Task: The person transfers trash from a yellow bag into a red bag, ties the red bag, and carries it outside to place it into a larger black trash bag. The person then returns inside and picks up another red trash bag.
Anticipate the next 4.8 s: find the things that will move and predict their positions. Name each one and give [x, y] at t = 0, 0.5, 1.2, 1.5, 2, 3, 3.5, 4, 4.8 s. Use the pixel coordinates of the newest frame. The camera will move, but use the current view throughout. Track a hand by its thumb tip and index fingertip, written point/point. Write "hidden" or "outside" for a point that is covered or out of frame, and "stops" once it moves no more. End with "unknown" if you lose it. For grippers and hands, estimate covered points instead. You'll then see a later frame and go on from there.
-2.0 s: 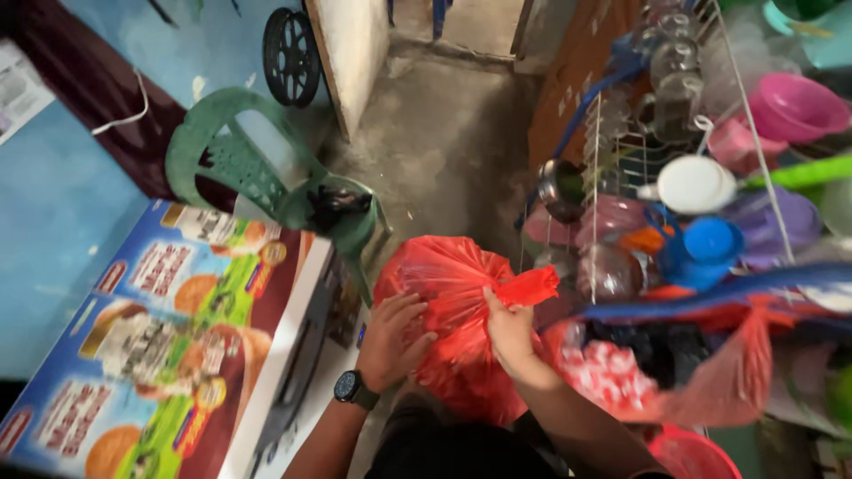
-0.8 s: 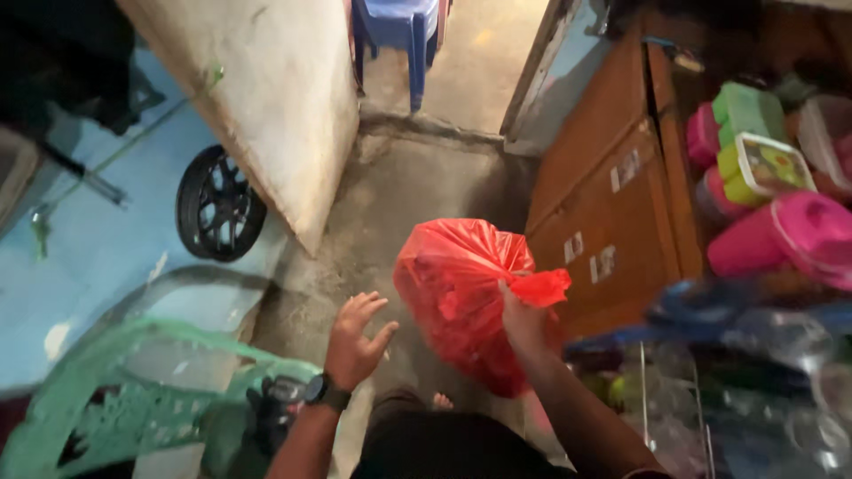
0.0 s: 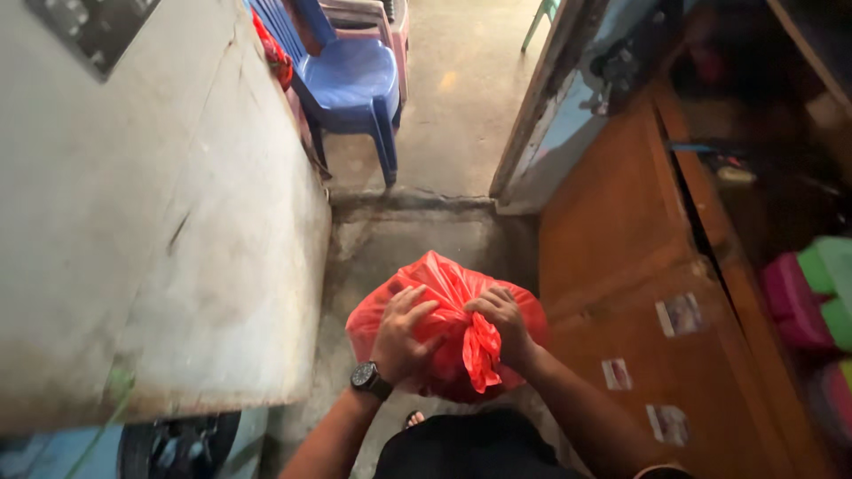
tied red plastic bag: [449, 323] [459, 161] [442, 37] outside outside outside outside outside outside
left hand: [443, 337]/[435, 301] [432, 179]/[422, 152] [413, 29]/[407, 11] outside outside outside outside outside outside
right hand: [468, 335]/[468, 308] [468, 176]/[469, 152] [453, 38]/[457, 23] outside outside outside outside outside outside

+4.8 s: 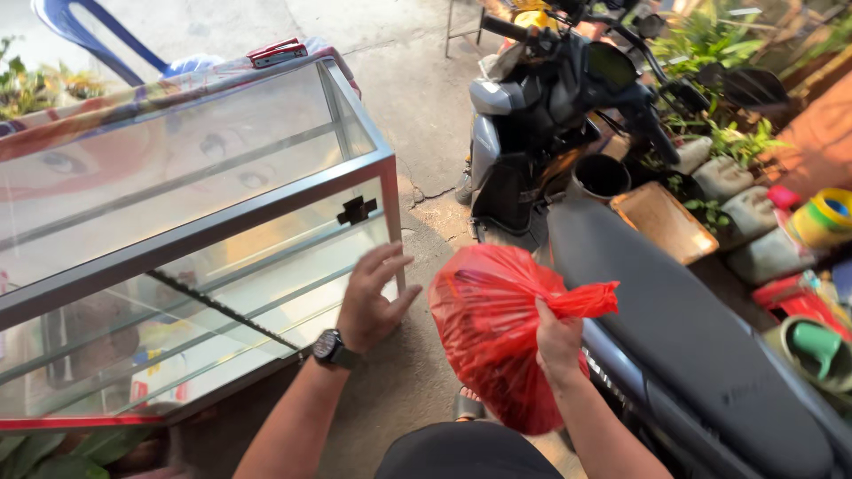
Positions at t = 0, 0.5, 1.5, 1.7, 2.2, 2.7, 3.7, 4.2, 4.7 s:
tied red plastic bag: [503, 333] [469, 180] [381, 50] [360, 31] [325, 32] [287, 22] [234, 31] [193, 18] [140, 46]
left hand: [418, 287]/[410, 257] [358, 130]/[338, 97] [241, 47]/[206, 26] [233, 32]/[196, 14] outside outside outside outside [53, 29]/[28, 33]
right hand: [540, 295]/[545, 291] [494, 151]/[498, 148] [390, 10]/[394, 7] outside outside outside [209, 2]/outside outside [112, 25]/[115, 25]

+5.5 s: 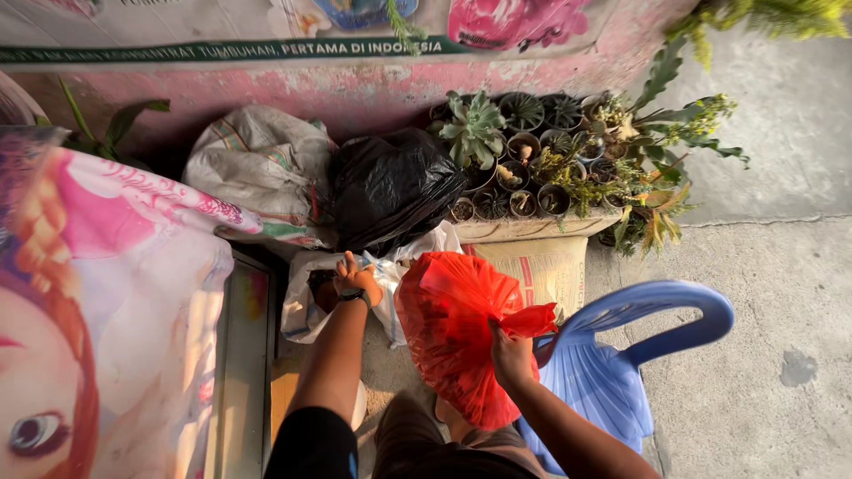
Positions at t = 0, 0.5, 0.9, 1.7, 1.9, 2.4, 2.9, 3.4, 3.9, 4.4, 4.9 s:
tied red plastic bag: [459, 333] [477, 301] [470, 297] [442, 275] [431, 280] [385, 419] outside [359, 425] [327, 411] [313, 353] [334, 309]
large black trash bag: [393, 189] [393, 189] [393, 189] [365, 158] [311, 156] [198, 355] outside outside [296, 428] [327, 460] [348, 336]
left hand: [378, 289]/[373, 268] [395, 261]/[394, 241] [403, 248]/[392, 227] [371, 254]/[382, 232] [349, 307]/[334, 277] outside outside outside outside outside [328, 456]/outside
right hand: [493, 319]/[493, 328] [508, 305]/[506, 320] [503, 311]/[501, 330] [469, 202]/[460, 201] [440, 188]/[424, 183] [342, 350]/[331, 331] [324, 432]/[305, 437] [308, 346]/[288, 355] [286, 330]/[265, 342] [289, 385]/[277, 388] [326, 335]/[302, 313]

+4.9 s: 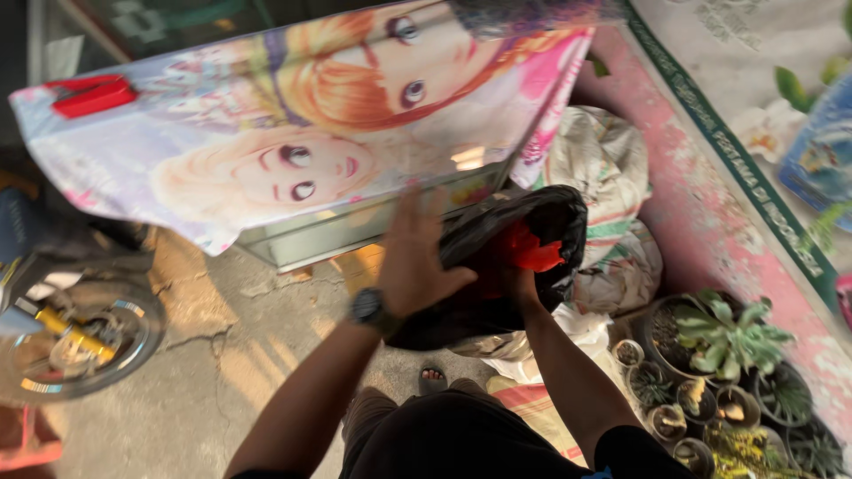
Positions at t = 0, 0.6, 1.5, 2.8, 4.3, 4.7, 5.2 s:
tied red plastic bag: [516, 253] [544, 275] [562, 276] [648, 247] [637, 228] [624, 234] [629, 239]
large black trash bag: [493, 273] [511, 304] [511, 307] [587, 285] [587, 264] [594, 280] [587, 282]
left hand: [457, 272]/[428, 194] [520, 181]/[515, 185] [603, 191]/[605, 195] [578, 196]/[582, 198] [584, 217]/[579, 216] [574, 234]/[570, 235] [586, 219]/[573, 209]
right hand: [494, 254]/[506, 229] [547, 276]/[558, 269] [556, 351]/[548, 352] [729, 261]/[788, 288] [705, 298]/[683, 305] [625, 280]/[618, 285] [614, 294]/[617, 290]

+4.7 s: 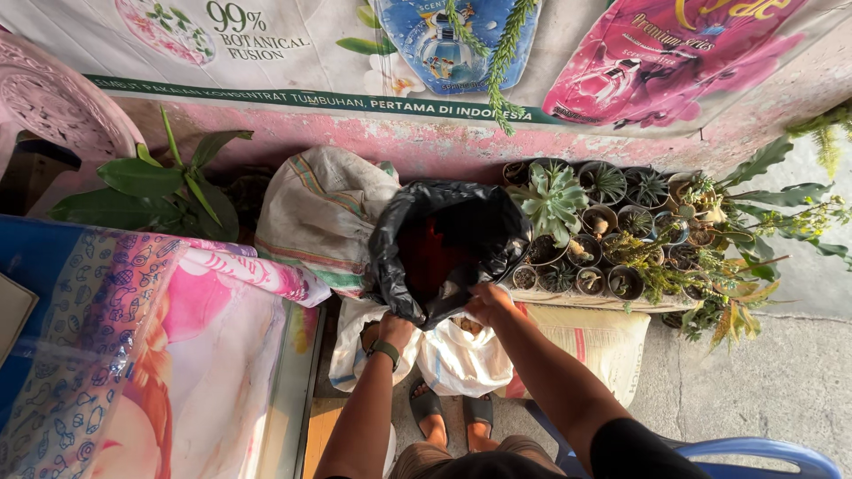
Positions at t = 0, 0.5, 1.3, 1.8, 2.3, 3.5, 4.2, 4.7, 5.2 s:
left hand: [403, 305]/[402, 302] [395, 292]/[377, 288] [456, 330]/[458, 322] [541, 392]/[546, 385] outside outside outside outside outside
right hand: [469, 282]/[470, 285] [478, 300]/[475, 293] [507, 340]/[507, 336] [569, 377]/[564, 368] outside outside outside outside outside

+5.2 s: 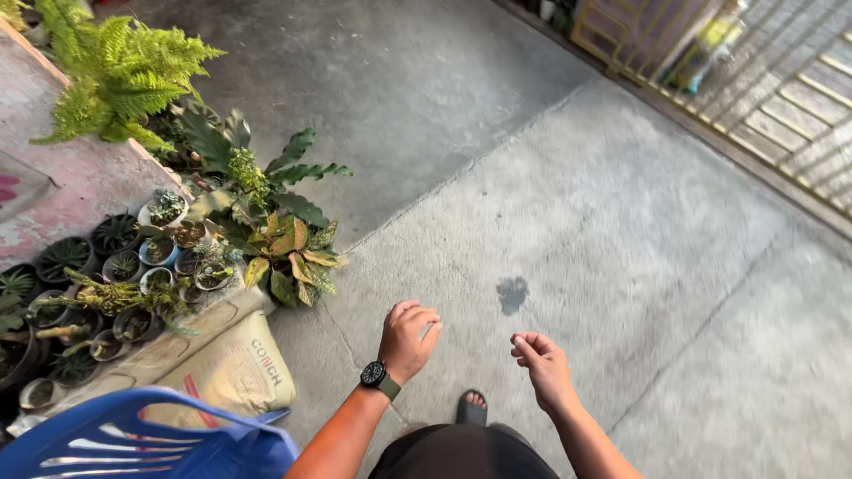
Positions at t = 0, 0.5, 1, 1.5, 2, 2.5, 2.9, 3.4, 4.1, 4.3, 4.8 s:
left hand: [437, 326]/[435, 320] [433, 198]/[431, 195] [414, 78]/[413, 77] [395, 15]/[393, 14] outside outside outside outside outside outside outside
right hand: [518, 340]/[513, 340] [482, 191]/[478, 193] [466, 100]/[463, 104] [438, 21]/[436, 26] outside outside outside outside outside outside outside

